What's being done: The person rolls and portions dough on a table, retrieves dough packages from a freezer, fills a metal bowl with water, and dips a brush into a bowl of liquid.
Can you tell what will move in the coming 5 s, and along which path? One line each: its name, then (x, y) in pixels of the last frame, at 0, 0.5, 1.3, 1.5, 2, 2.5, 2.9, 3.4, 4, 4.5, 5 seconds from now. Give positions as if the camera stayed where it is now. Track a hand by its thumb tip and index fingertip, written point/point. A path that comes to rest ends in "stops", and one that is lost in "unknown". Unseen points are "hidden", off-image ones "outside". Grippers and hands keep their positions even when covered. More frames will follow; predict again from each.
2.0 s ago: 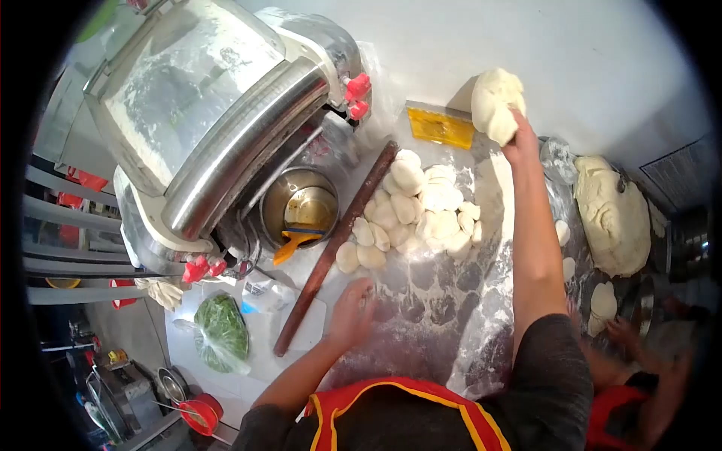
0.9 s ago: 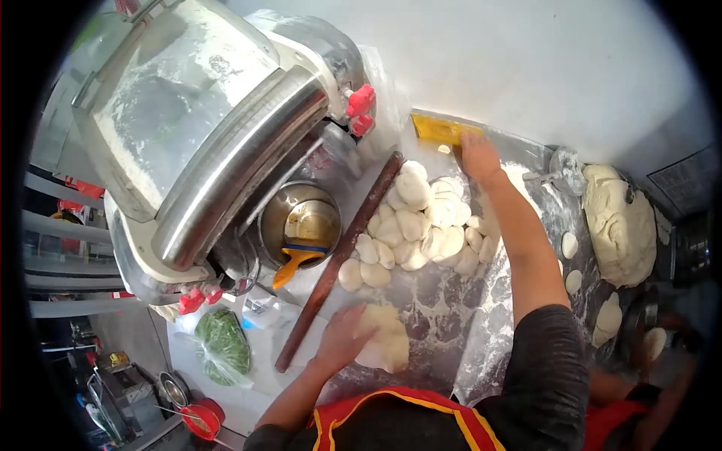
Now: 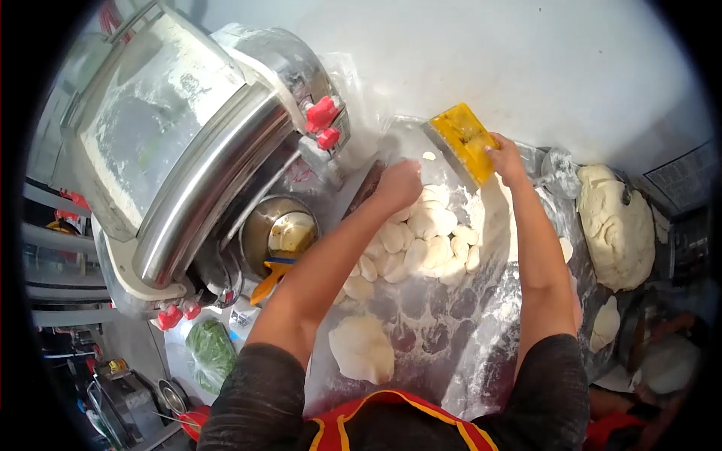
large dough portion: (362, 348) (362, 348) (362, 348) (362, 348) (367, 360) (362, 387) (378, 363) (374, 383) (380, 381) (386, 358) (386, 369)
yellow dough scraper: (463, 144) (441, 150) (428, 148) (427, 158) stops
tiny dough scrap: (429, 156) (424, 160) (354, 270) (330, 334) hidden hidden hidden hidden hidden hidden hidden
left hand: (417, 175)/(417, 171) (424, 156)/(425, 159) (359, 263)/(359, 263) (336, 332)/(334, 328) (361, 353)/(359, 330) (356, 379)/(363, 365) (384, 348)/(384, 335) (386, 378)/(380, 375) (389, 375)/(382, 371) (392, 342)/(387, 331) (388, 371)/(385, 363)
right hand: (485, 148)/(486, 136) (466, 148)/(463, 136) (452, 169)/(446, 152) (459, 199)/(463, 177) (375, 323)/(373, 322) (377, 378)/(379, 369) (389, 348)/(391, 338) (387, 387)/(391, 379) (397, 376)/(399, 377) (399, 341)/(403, 342) (388, 370)/(395, 364)

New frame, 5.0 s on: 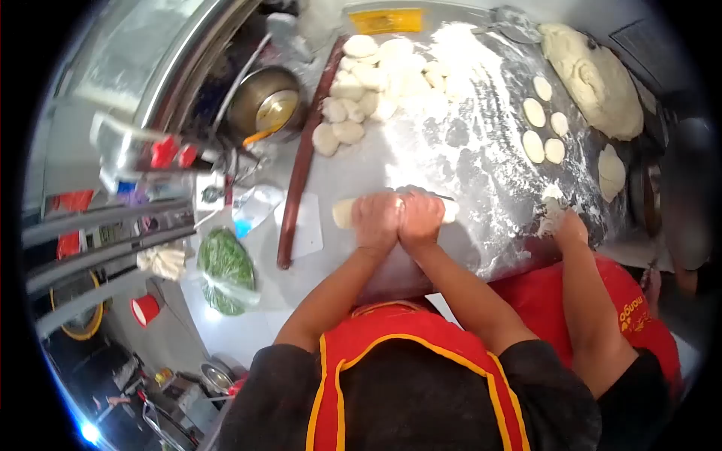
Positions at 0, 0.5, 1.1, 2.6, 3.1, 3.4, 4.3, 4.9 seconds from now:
large dough portion: (397, 211) (400, 217) (398, 195) (398, 196) (408, 201) (410, 197) (398, 230) (402, 210)
left hand: (399, 208)/(394, 200) (393, 208)/(386, 202) (382, 178)/(377, 178) (386, 162)/(380, 158) (416, 179)/(407, 154) (418, 183)/(411, 160) (382, 239)/(378, 225) (364, 206)/(357, 201)
right hand: (398, 205)/(404, 198) (407, 207)/(413, 205) (396, 169)/(402, 170) (397, 167)/(412, 149) (426, 180)/(440, 154) (428, 184)/(431, 161) (402, 237)/(403, 213) (384, 210)/(382, 187)

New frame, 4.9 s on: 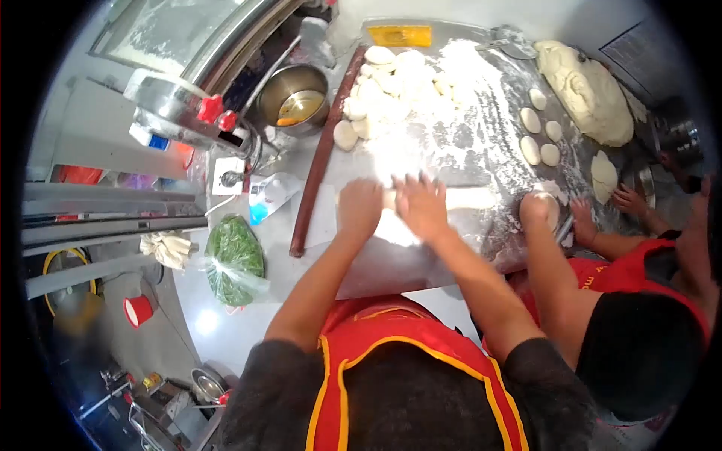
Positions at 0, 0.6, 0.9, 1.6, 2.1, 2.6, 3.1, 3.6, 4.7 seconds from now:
large dough portion: (415, 200) (423, 185) (418, 227) (428, 216) (423, 231) (426, 194) (428, 189) (427, 226) (433, 225)
left hand: (380, 196)/(373, 191) (373, 166)/(366, 161) (412, 236)/(405, 212) (412, 221)/(413, 195) (380, 243)/(382, 216) (414, 189)/(415, 167) (425, 168)/(420, 143) (433, 160)/(425, 134) (412, 152)/(400, 131)
right hand: (400, 198)/(398, 177) (386, 158)/(406, 138) (426, 234)/(433, 211) (453, 224)/(464, 198) (467, 253)/(480, 228) (415, 185)/(424, 162) (431, 163)/(448, 142) (448, 242)/(464, 220) (423, 145)/(433, 126)

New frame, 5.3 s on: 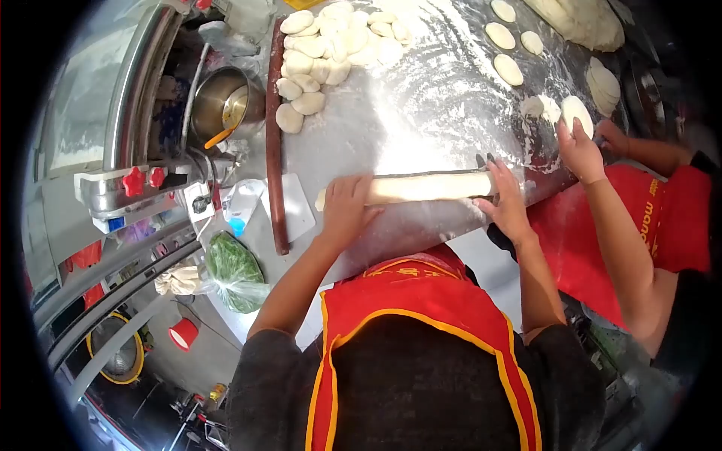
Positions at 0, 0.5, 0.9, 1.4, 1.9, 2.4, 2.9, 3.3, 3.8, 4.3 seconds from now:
large dough portion: (410, 187) (406, 148) (405, 172) (407, 182) (395, 174) (386, 167) (387, 166) (385, 166) (385, 166) (375, 168)
small dough piece: hidden hidden hidden hidden hidden hidden hidden hidden (469, 133) (434, 51)
left hand: (380, 210)/(370, 177) (388, 128)/(370, 102) (387, 187)/(381, 159) (359, 204)/(348, 178) (351, 192)/(345, 168) (466, 164)/(450, 136) (471, 166)/(453, 138) (464, 161)/(448, 144) (449, 152)/(446, 149) (460, 149)/(442, 124)
right hand: (479, 199)/(491, 165) (435, 115)/(445, 90) (434, 178)/(431, 147) (374, 200)/(368, 178) (460, 181)/(463, 154) (463, 165)/(460, 136) (460, 152)/(456, 134) (458, 153)/(455, 137) (460, 144)/(457, 133) (429, 61)/(431, 45)

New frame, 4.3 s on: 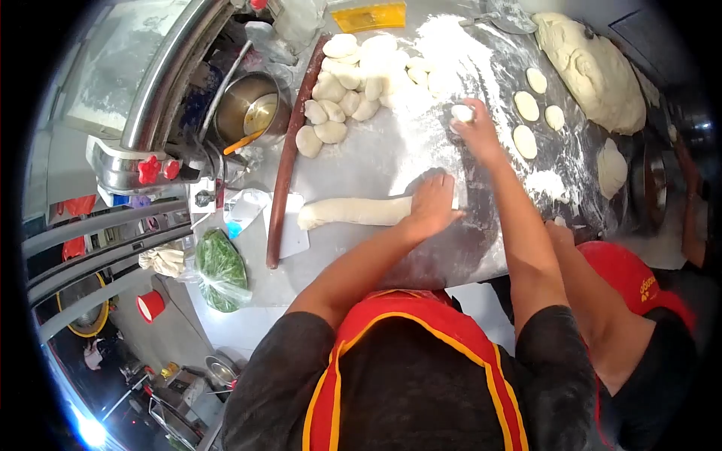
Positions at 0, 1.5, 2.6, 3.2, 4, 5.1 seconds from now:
large dough portion: (378, 211) (365, 211) (356, 209) (351, 211) (344, 208) (345, 211)
small dough piece: hidden hidden (445, 174) (428, 129) stops
small dough piece: hidden hidden hidden hidden (432, 205) (442, 161)
left hand: (461, 212)/(450, 184) (426, 215)/(412, 183) (424, 205)/(408, 189) (408, 216)/(395, 193) (402, 200)/(389, 190) (392, 212)/(382, 210)
right hand: (455, 123)/(460, 106) (461, 154)/(471, 141) (433, 183)/(435, 166) (400, 210)/(403, 190) (418, 217)/(420, 199) (392, 215)/(389, 202)

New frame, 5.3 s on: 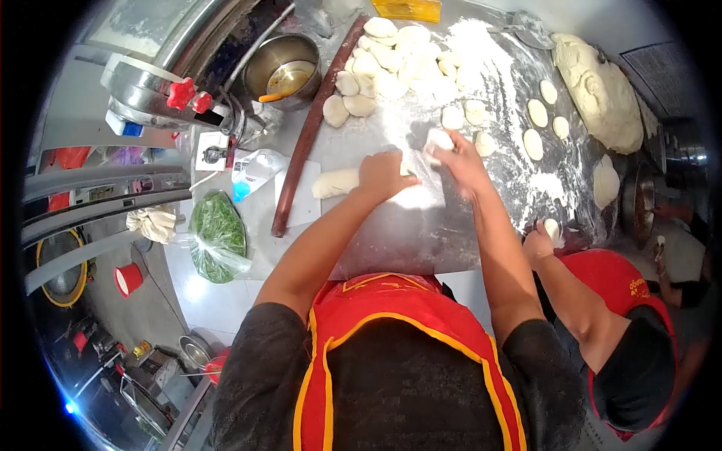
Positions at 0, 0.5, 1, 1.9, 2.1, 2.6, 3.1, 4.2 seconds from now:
large dough portion: (358, 179) (365, 182) (363, 190) (359, 189) (355, 190) (347, 184) (354, 188) (339, 193)
small dough piece: (438, 143) (429, 122) stops
small dough piece: hidden hidden (418, 187) (437, 157) stops
small dough piece: hidden hidden hidden hidden (394, 179) (404, 138) (399, 128) (399, 128)
left hand: (414, 185)/(396, 167) (409, 193)/(399, 168) (402, 198)/(398, 195) (390, 194)/(380, 176) (390, 186)/(383, 177) (381, 192)/(362, 163) (379, 196)/(369, 174) (353, 199)/(341, 178)
right hand: (431, 150)/(431, 135) (401, 174)/(402, 158) (408, 193)/(409, 182) (383, 194)/(386, 174) (385, 189)/(386, 176) (396, 147)/(401, 129) (372, 192)/(372, 172) (402, 172)/(408, 150)

